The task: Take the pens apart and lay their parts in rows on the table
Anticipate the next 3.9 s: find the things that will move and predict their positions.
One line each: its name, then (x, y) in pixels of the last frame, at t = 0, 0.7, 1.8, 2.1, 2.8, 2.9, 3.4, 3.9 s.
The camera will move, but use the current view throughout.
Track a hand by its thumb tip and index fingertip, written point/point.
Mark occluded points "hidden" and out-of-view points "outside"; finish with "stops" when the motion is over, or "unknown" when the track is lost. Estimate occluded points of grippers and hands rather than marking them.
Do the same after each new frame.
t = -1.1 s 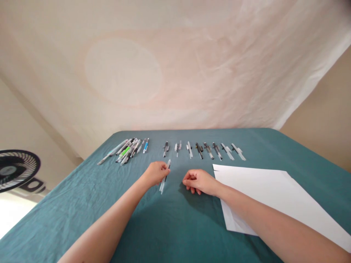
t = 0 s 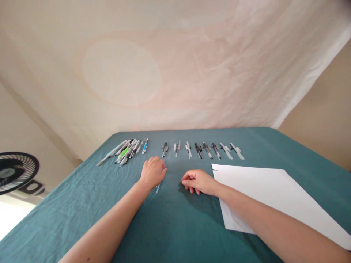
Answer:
clear pen barrel: (160, 181) (160, 174) stops
left hand: (167, 169)/(163, 169) (153, 167)/(154, 165) (155, 179)/(155, 171) (156, 178)/(158, 171) (155, 177)/(160, 170) (155, 177)/(159, 170) (155, 175)/(157, 170) (156, 179)/(155, 178)
right hand: (183, 183)/(182, 183) (184, 180)/(179, 179) (166, 174)/(165, 173) (165, 175)/(166, 172) stops

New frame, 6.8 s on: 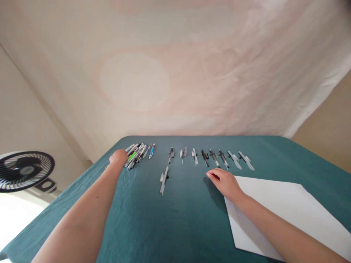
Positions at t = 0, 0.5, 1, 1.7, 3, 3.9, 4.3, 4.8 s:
clear pen barrel: hidden hidden (144, 138) (200, 187) (217, 184) (205, 178) (193, 181) (189, 176)
clear pen cap: hidden hidden (146, 129) (196, 186) (177, 170) hidden hidden hidden
right hand: (210, 175)/(207, 177) (212, 175)/(209, 176) (212, 174)/(209, 175) (205, 190)/(204, 194) (206, 183)/(203, 181) (206, 182)/(200, 179) (202, 187)/(197, 197) (203, 187)/(203, 196)

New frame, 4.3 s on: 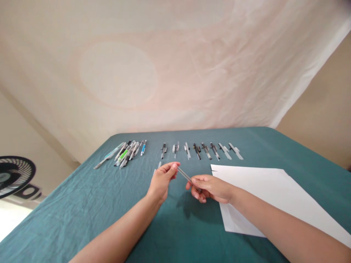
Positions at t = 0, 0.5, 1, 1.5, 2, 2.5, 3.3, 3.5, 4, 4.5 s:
clear pen barrel: (184, 174) (180, 170) (179, 172) (179, 171) (179, 171) (179, 171) (178, 171) (178, 171) (176, 170) (173, 168)
left hand: (177, 167)/(180, 165) (174, 165)/(177, 163) (175, 167)/(177, 166) (174, 167)/(176, 165) (175, 167)/(176, 165) (175, 167)/(177, 165) (174, 167)/(176, 165) (174, 167)/(176, 165) (171, 164)/(173, 163) (168, 162)/(169, 162)
right hand: (193, 180)/(188, 189) (194, 180)/(194, 188) (191, 187)/(192, 188) (192, 181)/(190, 188) (192, 182)/(192, 184) (192, 182)/(192, 187) (192, 182)/(190, 185) (191, 186)/(192, 186) (192, 187)/(194, 186) (192, 182)/(190, 188)

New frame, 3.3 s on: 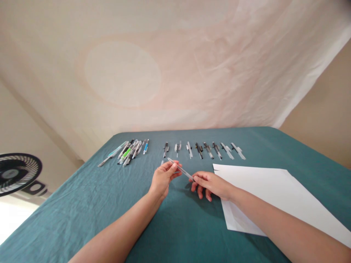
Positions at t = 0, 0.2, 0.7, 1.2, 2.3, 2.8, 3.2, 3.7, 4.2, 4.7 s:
clear pen barrel: (181, 169) (181, 169) (179, 168) (175, 166) (176, 178) (173, 180) (173, 183) (170, 174) stops
thin ink refill: hidden hidden hidden (189, 178) (184, 178) (177, 183) (177, 186) (173, 189) (173, 187) (173, 186)
left hand: (177, 165)/(179, 164) (177, 165)/(179, 164) (174, 163)/(176, 161) (171, 160)/(172, 160) (171, 165)/(172, 158) (170, 169)/(173, 168) (175, 177)/(178, 179) (179, 198)/(177, 183) (173, 192)/(175, 183) (171, 191)/(174, 181)
right hand: (195, 180)/(193, 183) (194, 184)/(195, 185) (194, 186)/(196, 184) (194, 180)/(193, 187) (189, 186)/(195, 193) (174, 183)/(181, 191) (185, 176)/(180, 173) (183, 176)/(182, 172) (182, 172)/(180, 171) (179, 173)/(177, 171)

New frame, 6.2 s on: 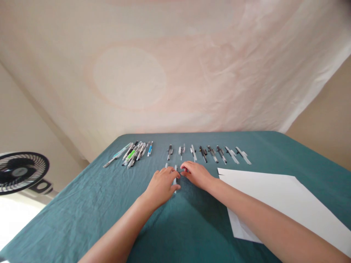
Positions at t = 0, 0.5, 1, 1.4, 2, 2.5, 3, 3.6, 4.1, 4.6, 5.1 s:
clear pen barrel: hidden hidden (123, 151) (167, 152) (208, 178) (201, 189) (207, 191) (210, 176) (213, 178) (211, 178) (206, 175)
clear pen cap: hidden hidden hidden (166, 139) (198, 169) (197, 189) (197, 189) (186, 173) (190, 187) hidden hidden
left hand: (179, 188)/(180, 179) (124, 153)/(123, 152) (126, 154)/(122, 157) (166, 161)/(167, 164) (198, 181)/(196, 172) (198, 191)/(195, 194) (199, 191)/(196, 195) (187, 178)/(188, 172) (192, 191)/(191, 191) (188, 181)/(190, 180) (185, 180)/(188, 181)
right hand: (184, 174)/(182, 171) (217, 171)/(214, 172) (218, 171)/(214, 172) (217, 169)/(212, 170) (206, 179)/(203, 182) (203, 191)/(203, 194) (204, 192)/(202, 193) (209, 180)/(203, 174) (208, 182)/(201, 178) (209, 182)/(201, 176) (208, 180)/(201, 173)

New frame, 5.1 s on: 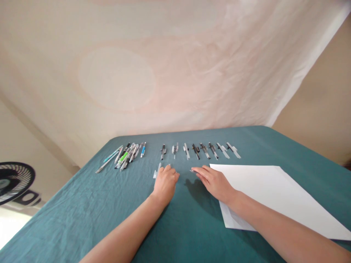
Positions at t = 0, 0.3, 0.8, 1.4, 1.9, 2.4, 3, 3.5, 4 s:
clear pen barrel: (197, 172) (198, 170) (196, 173) (182, 173) stops
left hand: (178, 178)/(180, 179) (177, 176)/(182, 175) (179, 176)/(181, 175) (178, 168)/(180, 166) stops
right hand: (200, 176)/(193, 170) (199, 174)/(194, 171) (197, 176)/(194, 178) (195, 178)/(192, 189) (194, 183)/(193, 191) (193, 182)/(191, 189) (194, 181)/(192, 188) stops

